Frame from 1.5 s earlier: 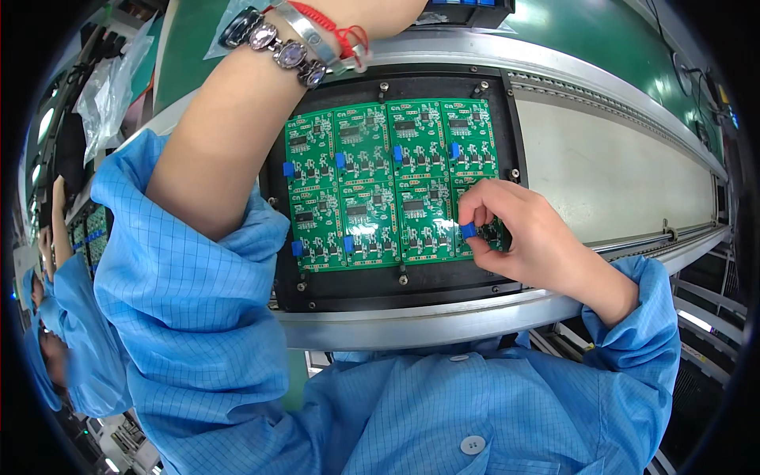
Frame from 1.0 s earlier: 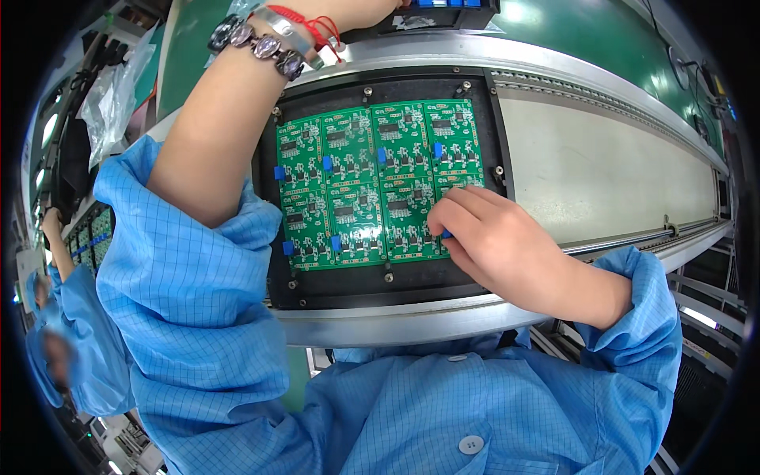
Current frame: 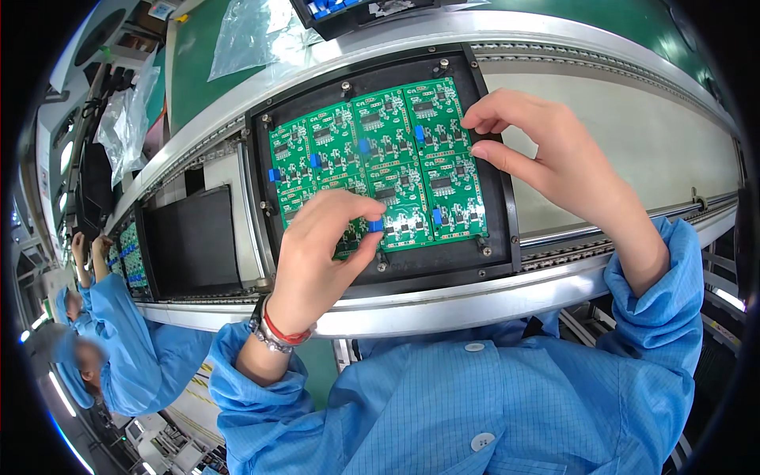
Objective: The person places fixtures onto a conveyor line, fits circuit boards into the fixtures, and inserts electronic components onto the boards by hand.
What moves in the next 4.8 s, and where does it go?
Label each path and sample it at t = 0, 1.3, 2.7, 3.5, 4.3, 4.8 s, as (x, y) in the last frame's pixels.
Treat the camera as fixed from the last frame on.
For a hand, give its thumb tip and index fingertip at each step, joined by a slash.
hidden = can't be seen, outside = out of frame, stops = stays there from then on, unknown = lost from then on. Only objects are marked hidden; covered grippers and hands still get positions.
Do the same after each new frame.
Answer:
black board fixture: (378, 173) (337, 240) (357, 171) stops
green circuit board panel: (374, 169) (329, 237) (349, 169) stops
black board fixture: hidden hidden hidden (666, 173) (634, 150) (632, 117)
left hand: (372, 233)/(377, 211) (323, 369)/(301, 364) unknown
right hand: (483, 152)/(473, 125) (462, 128)/(446, 83) unknown

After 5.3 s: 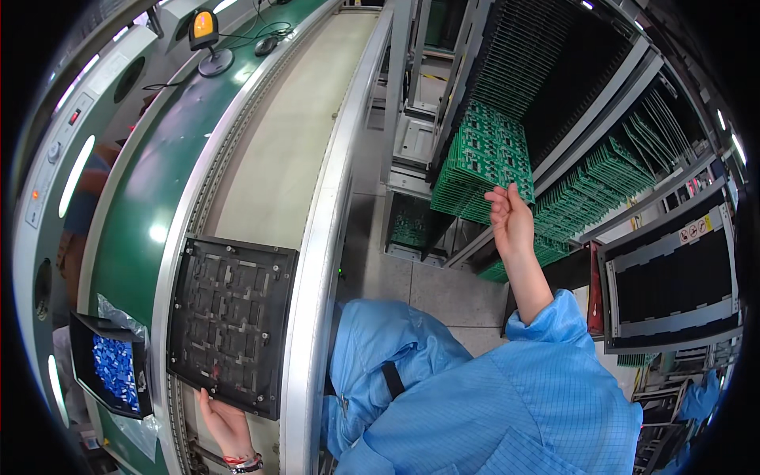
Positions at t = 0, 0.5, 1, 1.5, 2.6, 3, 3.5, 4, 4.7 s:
black board fixture: (232, 324) (230, 328) (228, 330) hidden (209, 359) stops
green circuit board panel: (494, 150) (498, 150) (496, 150) (495, 148) (241, 225) (266, 337) (261, 304) (249, 321) (240, 338)
right hand: (515, 184)/(497, 189) (518, 181)/(507, 182) (514, 182)/(507, 180) (509, 183)/(502, 179) (306, 349)/(285, 321) (251, 262)/(245, 251) (250, 273)/(238, 245) (258, 275)/(234, 257) (268, 349)/(221, 344)

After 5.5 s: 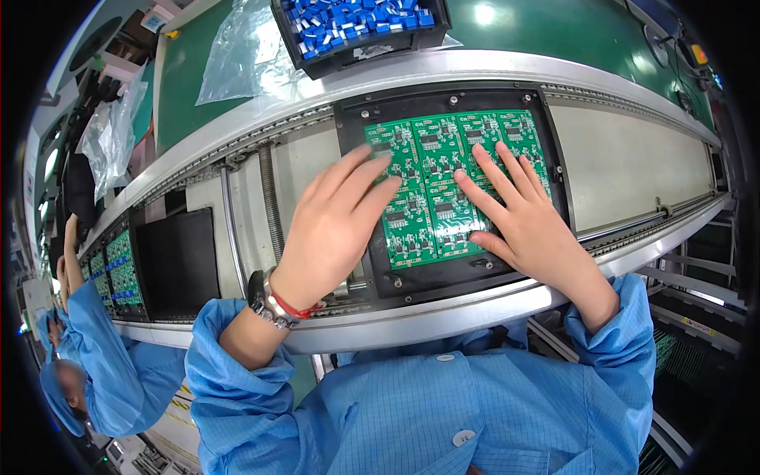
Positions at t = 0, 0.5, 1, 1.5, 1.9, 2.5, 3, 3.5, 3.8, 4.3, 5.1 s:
black board fixture: (455, 190) (455, 190) (455, 190) (455, 190) (455, 190) (438, 176) (446, 170) (440, 176) (444, 176) (500, 157) (491, 162)
green circuit board panel: (458, 188) (453, 183) (453, 183) (453, 183) (453, 183) (453, 172) (455, 168) (447, 178) (447, 180) (504, 159) (495, 160)
left hand: (372, 211)/(390, 192) (379, 299)/(402, 235) (374, 269)/(385, 259) (380, 148)/(384, 125) (364, 137)/(366, 124) (386, 133)/(382, 122) (384, 174)/(353, 118) (371, 186)/(348, 120) (365, 187)/(346, 120) (419, 151)/(424, 101) (364, 72)/(376, 46)
right hand: (475, 235)/(458, 175) (467, 274)/(481, 257) (537, 220)/(537, 200) (551, 232)/(555, 225) (474, 115)/(470, 105) (486, 107)/(482, 94) (524, 100)/(522, 91) (511, 107)/(516, 102) (504, 111)/(514, 112) (465, 32)/(443, 20) (468, 63)/(452, 56)

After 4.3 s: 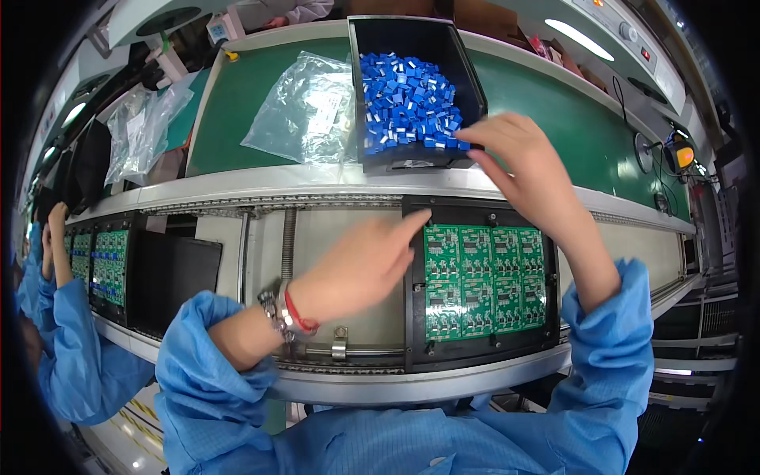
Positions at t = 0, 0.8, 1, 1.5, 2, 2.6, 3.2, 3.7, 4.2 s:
small blue component: hidden (470, 182) (466, 248) (461, 263) (456, 266) (450, 260) stops
small blue component: hidden hidden hidden (415, 248) (410, 271) (407, 264) stops
small blue component: hidden hidden hidden hidden hidden hidden hidden (485, 250) (461, 319)
left hand: (409, 263)/(426, 215) (376, 170)/(395, 146) (391, 165)/(404, 157) (412, 245)/(425, 236) (404, 268)/(415, 260) (397, 269)/(406, 257) (403, 269)/(415, 258) (438, 161)/(441, 153) (436, 146)/(423, 145)
right hand: (482, 153)/(465, 136) (476, 184)/(463, 175) (475, 252)/(467, 242) (467, 270)/(465, 257) (460, 276)/(456, 262) (429, 129)/(425, 123) (441, 120)/(439, 119) (474, 260)/(474, 251) (469, 325)/(458, 315)

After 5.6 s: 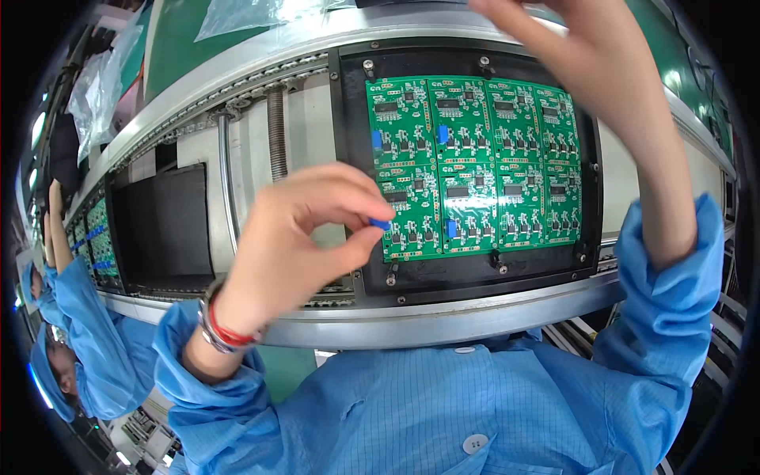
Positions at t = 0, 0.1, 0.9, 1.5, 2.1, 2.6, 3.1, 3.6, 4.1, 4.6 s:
black board fixture: (473, 170) (473, 170) (473, 170) (473, 170) (473, 170) (473, 170) (473, 170) (524, 170) (579, 200) (624, 227)
green circuit board panel: (481, 167) (481, 167) (481, 167) (481, 167) (481, 167) (481, 167) (481, 167) (529, 165) (586, 197) (632, 227)
small blue component: (380, 223) (382, 227) (377, 235) (377, 237) (378, 240) (378, 240) (378, 240) hidden hidden hidden
small blue component: hidden hidden hidden hidden (547, 107) (501, 137) (493, 134) (502, 132) stops
left hand: (371, 245)/(392, 218) (375, 252)/(399, 224) (358, 247)/(391, 199) (358, 216)/(406, 180) outside outside outside (479, 193)/(489, 171) (465, 232)/(481, 211) (463, 232)/(477, 215)
right hand: (496, 11)/(487, 4) outside outside outside (549, 103)/(519, 95) (507, 146)/(485, 119) (491, 143)/(471, 114) (535, 86)/(516, 61) (527, 95)/(514, 68) (529, 93)/(518, 68)

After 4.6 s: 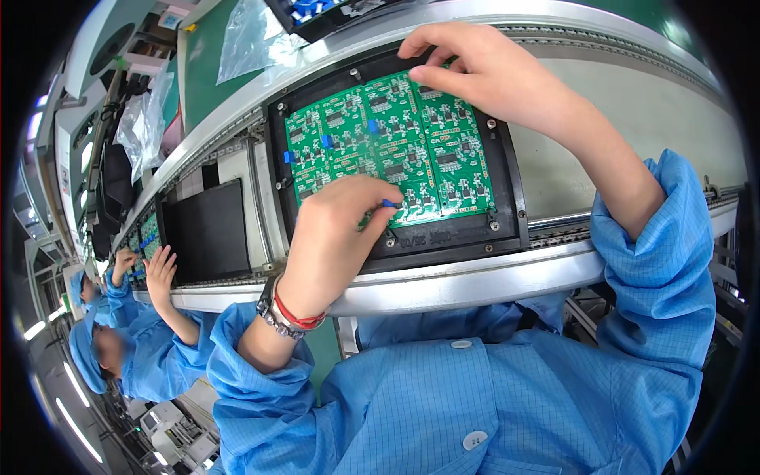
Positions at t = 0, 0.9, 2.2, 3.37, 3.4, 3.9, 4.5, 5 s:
black board fixture: (389, 157) (427, 244) (676, 444) hidden hidden hidden hidden hidden
green circuit board panel: (389, 152) (419, 243) hidden hidden hidden hidden hidden hidden
black board fixture: hidden hidden outside (687, 172) (684, 172) (680, 165) (669, 122) (667, 114)
left hand: (384, 209)/(390, 193) outside unknown
right hand: (416, 76)/(410, 58) (468, 64)/(454, 45) (640, 7)/outside unknown

